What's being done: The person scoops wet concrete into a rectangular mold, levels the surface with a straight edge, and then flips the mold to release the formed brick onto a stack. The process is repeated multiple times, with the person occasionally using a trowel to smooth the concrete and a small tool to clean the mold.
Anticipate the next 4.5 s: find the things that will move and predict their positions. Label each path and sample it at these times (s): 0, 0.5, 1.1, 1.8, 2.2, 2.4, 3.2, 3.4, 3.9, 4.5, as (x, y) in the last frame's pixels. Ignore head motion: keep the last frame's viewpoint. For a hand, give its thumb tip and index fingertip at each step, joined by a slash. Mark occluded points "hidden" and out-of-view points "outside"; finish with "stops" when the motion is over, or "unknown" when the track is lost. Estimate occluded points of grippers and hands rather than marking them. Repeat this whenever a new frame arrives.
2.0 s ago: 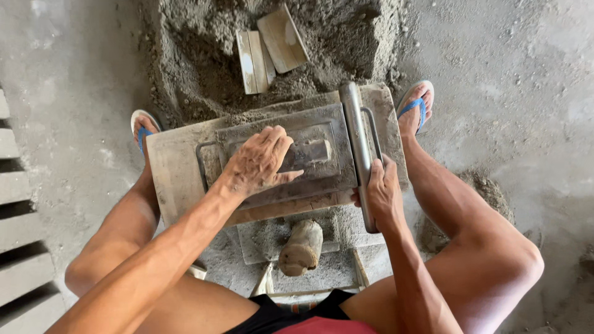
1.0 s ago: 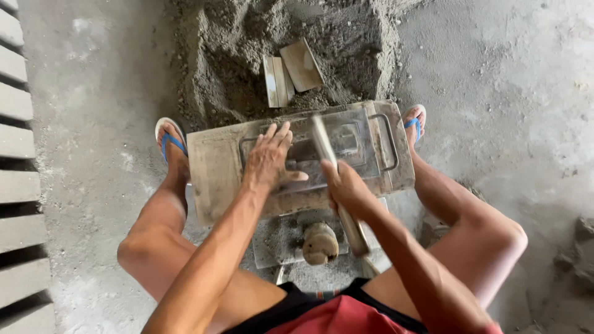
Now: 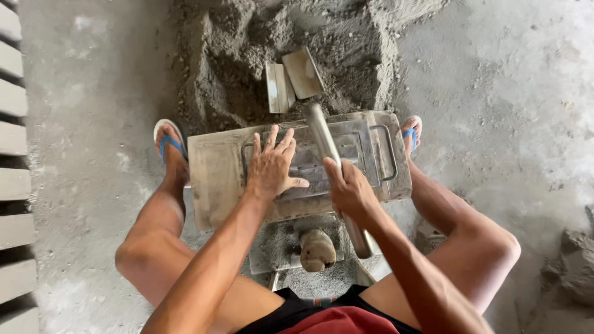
steel pipe: (338, 178) (341, 183) (341, 188) (410, 167) (396, 161) (395, 156) stops
metal brick mold with two handles: (317, 161) (317, 161) (317, 161) (322, 156) (321, 162) (325, 158) (317, 146) (329, 207) (331, 247) (321, 242)
gray mold lid with raised grip: (317, 155) (321, 155) (321, 152) (327, 149) (327, 149) (328, 155) (316, 141) (328, 205) (333, 269) (332, 272)
left hand: (310, 189)/(295, 144) (311, 191)/(295, 145) (312, 189)/(295, 144) (257, 134)/(246, 136) (253, 142)/(252, 151) (254, 143)/(255, 153) (263, 104)/(258, 119) (279, 157)/(271, 171) (267, 238)/(270, 249) (275, 238)/(273, 245)
right hand: (328, 167)/(332, 188) (327, 170)/(334, 191) (334, 173)/(333, 195) (412, 147)/(402, 167) (403, 177)/(409, 188) (396, 138)/(395, 133) (386, 137)/(382, 142) (405, 211)/(398, 211) (399, 227)/(390, 236) (399, 234)/(390, 226)

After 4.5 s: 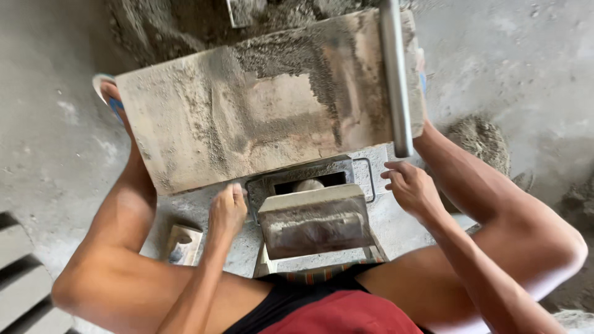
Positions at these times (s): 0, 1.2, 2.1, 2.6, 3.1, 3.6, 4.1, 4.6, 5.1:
gray mold lid with raised grip: (316, 228) (168, 135) stops
freshly molded concrete brick: (312, 199) (312, 199) (315, 217) (273, 165) hidden hidden hidden hidden outside
left hand: (245, 197)/(247, 203) (183, 134)/(154, 140) (239, 207)/(265, 207) (158, 151)/(200, 145) unknown
right hand: (395, 182)/(386, 171) (168, 115)/(141, 82) (376, 191)/(360, 196) (338, 118)/(319, 127) unknown

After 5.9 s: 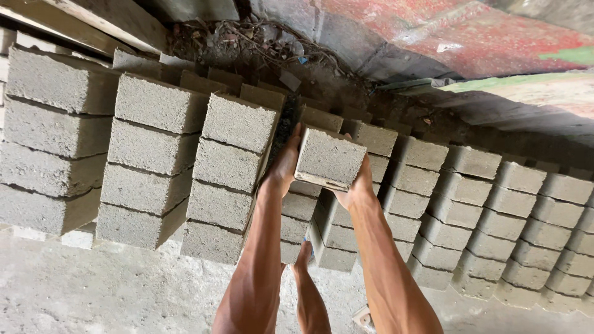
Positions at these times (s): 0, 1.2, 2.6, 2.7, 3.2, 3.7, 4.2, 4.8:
freshly molded concrete brick: (329, 158) outside hidden hidden hidden hidden hidden hidden
black rectangular base plate: (321, 182) outside outside outside outside outside stops
left hand: (298, 144)/(296, 126) outside outside outside outside outside outside outside
right hand: (352, 147)/(338, 139) outside outside outside outside outside outside outside

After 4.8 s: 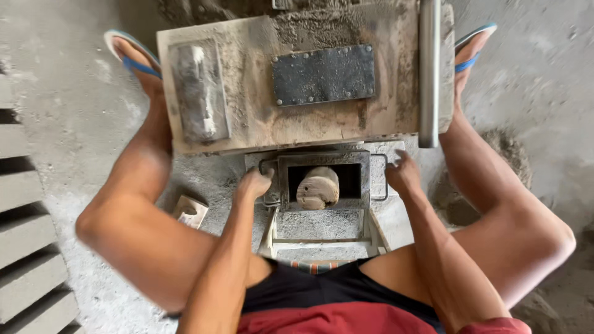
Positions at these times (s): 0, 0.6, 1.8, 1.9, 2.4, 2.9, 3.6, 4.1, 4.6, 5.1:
metal brick mold with two handles: (324, 182) (332, 189) hidden hidden hidden hidden (331, 50) stops
wide tan scraper board: outside outside outside outside outside outside outside outside (373, 82) outside
left hand: (268, 175)/(263, 176) (232, 174)/(245, 183) outside outside outside outside outside outside outside outside
right hand: (386, 176)/(391, 160) (434, 164)/(428, 188) outside outside outside outside outside outside (418, 41)/(395, 49) outside

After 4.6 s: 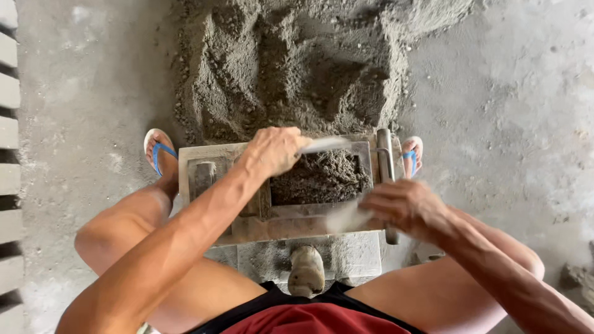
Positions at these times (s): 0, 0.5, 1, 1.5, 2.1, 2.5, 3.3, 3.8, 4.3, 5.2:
narrow pale scraper board: (317, 146) (279, 84) (265, 91) (258, 89) (270, 111) (285, 156) (321, 153) (273, 155) (322, 166) (292, 79)
wide tan scraper board: (351, 217) (336, 104) (292, 120) (306, 111) (296, 131) (320, 162) (320, 190) (341, 145) (320, 220) (339, 80)
left hand: (297, 162)/(302, 158) (274, 101)/(272, 96) (263, 99)/(259, 97) (255, 98)/(254, 99) (267, 151)/(259, 139) (279, 197)/(274, 185) (293, 170)/(311, 164) (282, 197)/(270, 181) (297, 178)/(322, 165) (288, 91)/(287, 89)
right hand: (379, 205)/(364, 208) (356, 109)/(353, 108) (307, 122)/(310, 125) (320, 114)/(320, 115) (326, 139)/(319, 138) (355, 173)/(332, 165) (359, 195)/(347, 190) (373, 171)/(355, 152) (360, 214)/(338, 210) (349, 97)/(354, 87)

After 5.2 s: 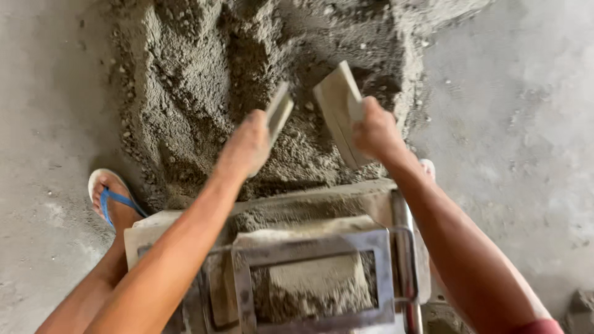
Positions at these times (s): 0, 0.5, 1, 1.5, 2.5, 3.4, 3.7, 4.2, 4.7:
steel pipe: (406, 260) (406, 260) (406, 260) (406, 260) (406, 260) (421, 319) (471, 326) outside outside
narrow pale scraper board: (275, 121) (279, 149) stops
wide tan scraper board: (342, 113) (331, 145) stops
left hand: (270, 144)/(268, 135) (229, 185)/(229, 197) (203, 274)/(214, 266) outside outside outside/(370, 319) (381, 330)/(361, 299) outside/(276, 298) outside/(269, 302)
right hand: (356, 138)/(362, 122) (399, 169)/(395, 162) (417, 279)/(416, 262) outside outside outside/(455, 308) outside outside outside

